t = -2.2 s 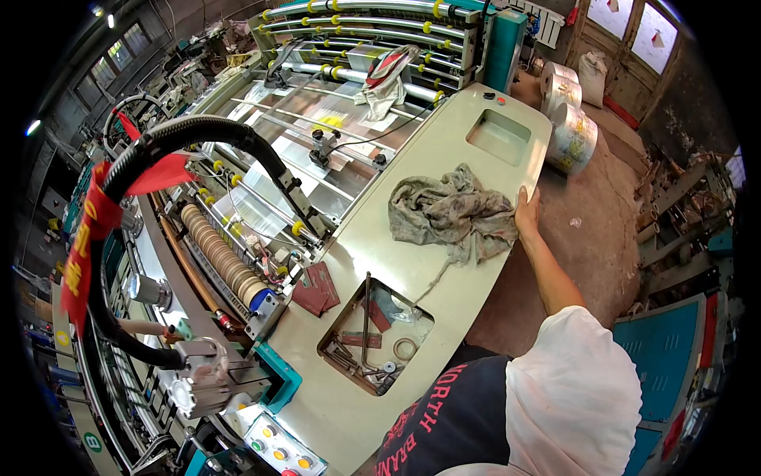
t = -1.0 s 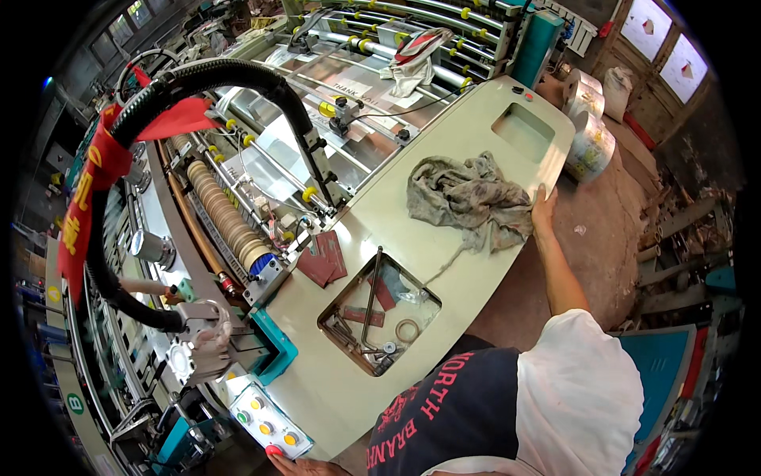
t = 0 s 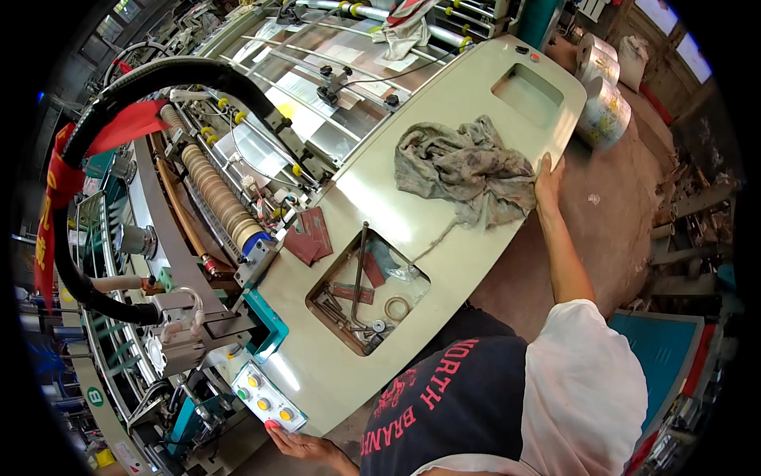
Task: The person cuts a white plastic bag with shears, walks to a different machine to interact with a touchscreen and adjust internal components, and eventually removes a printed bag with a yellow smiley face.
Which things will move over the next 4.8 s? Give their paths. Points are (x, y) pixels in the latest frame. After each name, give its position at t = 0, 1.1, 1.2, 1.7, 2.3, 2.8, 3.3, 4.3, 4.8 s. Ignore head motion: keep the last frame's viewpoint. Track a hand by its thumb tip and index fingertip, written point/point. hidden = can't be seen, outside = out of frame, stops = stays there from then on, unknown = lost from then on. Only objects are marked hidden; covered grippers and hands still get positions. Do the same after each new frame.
left hand: (292, 433)/(271, 426) (304, 423)/(280, 420) (302, 421)/(278, 416) (287, 401)/(264, 401) (279, 383)/(250, 379) (272, 383)/(247, 381) (272, 383)/(249, 381) (265, 384)/(248, 382) (262, 385)/(246, 381)
right hand: (547, 154)/(559, 152) (557, 135)/(560, 135) (557, 134)/(560, 133) (559, 138)/(560, 138) (552, 153)/(562, 148) (547, 155)/(558, 151) stops

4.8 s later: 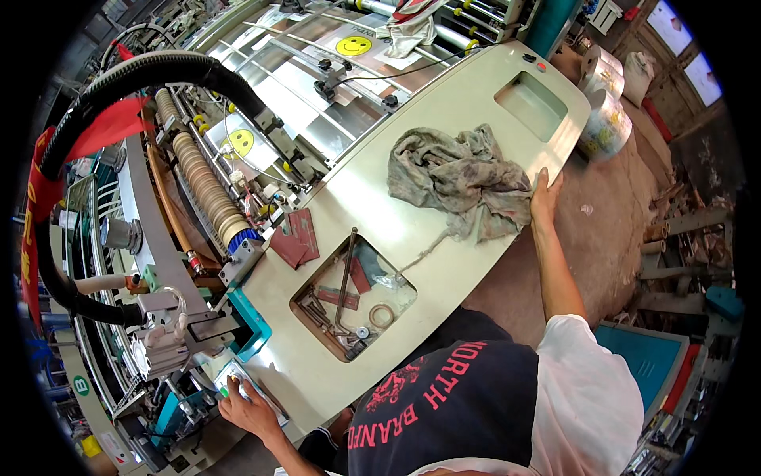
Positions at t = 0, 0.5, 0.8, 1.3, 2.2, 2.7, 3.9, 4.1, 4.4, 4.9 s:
left hand: (244, 382)/(228, 378) (247, 381)/(229, 377) (250, 381)/(232, 376) (269, 392)/(245, 389) (281, 412)/(262, 409) (287, 404)/(263, 402) (275, 395)/(244, 393) (276, 394)/(246, 393) (279, 398)/(249, 397) (246, 411)/(218, 407)

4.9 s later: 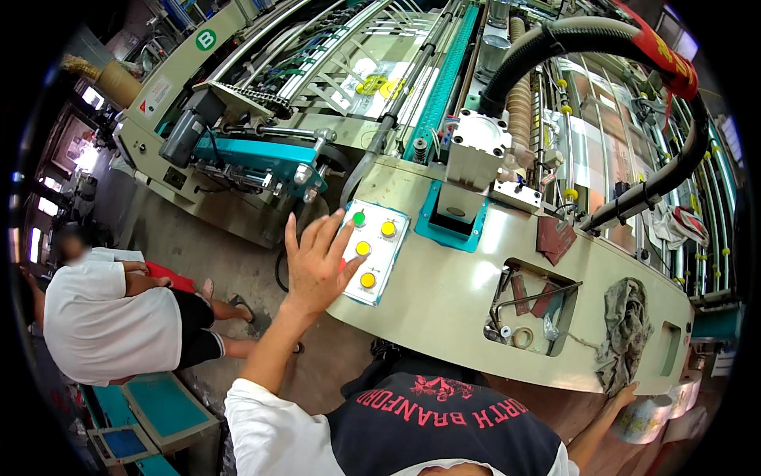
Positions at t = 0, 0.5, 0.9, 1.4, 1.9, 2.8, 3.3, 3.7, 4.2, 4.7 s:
white plastic bags with yellow smiley print: (378, 87) (378, 87) (387, 89) (391, 92) (389, 93) (401, 82) (340, 30) (227, 109) (141, 265) (174, 290)
left hand: (360, 258)/(349, 222) (353, 97)/(353, 87) (369, 117)/(376, 108) (380, 120)/(390, 104) (376, 123)/(376, 121) (384, 83)/(388, 83) (280, 12)/(285, 4) (148, 105)/(158, 89) (109, 279)/(111, 259) (168, 319)/(172, 312)
right hand: (638, 381)/(637, 388) (576, 403)/(570, 403) (561, 393)/(555, 387) (558, 394)/(555, 385) (558, 393)/(554, 385) (557, 395)/(552, 386) (565, 378)/(557, 380) (550, 374)/(572, 378) (213, 330)/(215, 271) (188, 284)/(195, 275)

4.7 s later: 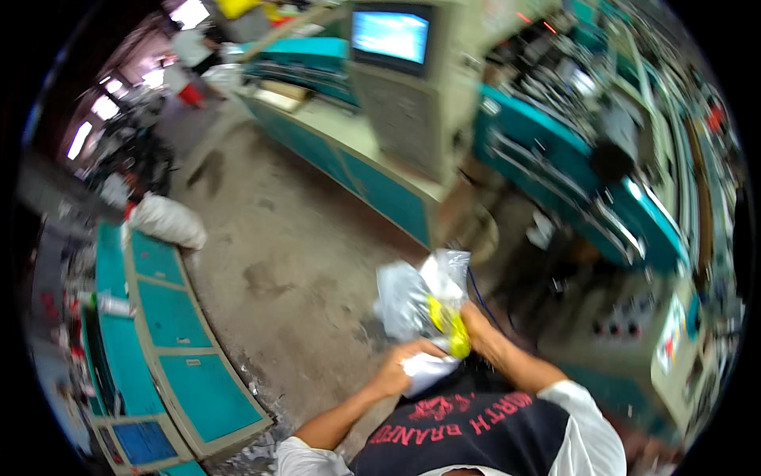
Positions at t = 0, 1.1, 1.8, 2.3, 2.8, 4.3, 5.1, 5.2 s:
white plastic bags with yellow smiley print: (424, 312) (197, 201) (185, 131) (209, 91) (228, 82) (235, 34) hidden hidden
large white woven sack with green ties: hidden (220, 72) (220, 72) (220, 72) (220, 72) (254, 57) stops
left hand: (429, 366)/(440, 357) (195, 207)/(191, 204) (195, 134)/(191, 132) (209, 98)/(210, 93) (231, 53)/(232, 51) (254, 58)/(254, 62) (250, 54)/(251, 56) (255, 50)/(257, 53)
right hand: (441, 305)/(437, 288) (219, 173)/(224, 174) (184, 127)/(185, 134) (211, 92)/(214, 89) (235, 75)/(237, 76) (235, 35)/(239, 29) (250, 71)/(254, 74) (246, 67)/(249, 72)

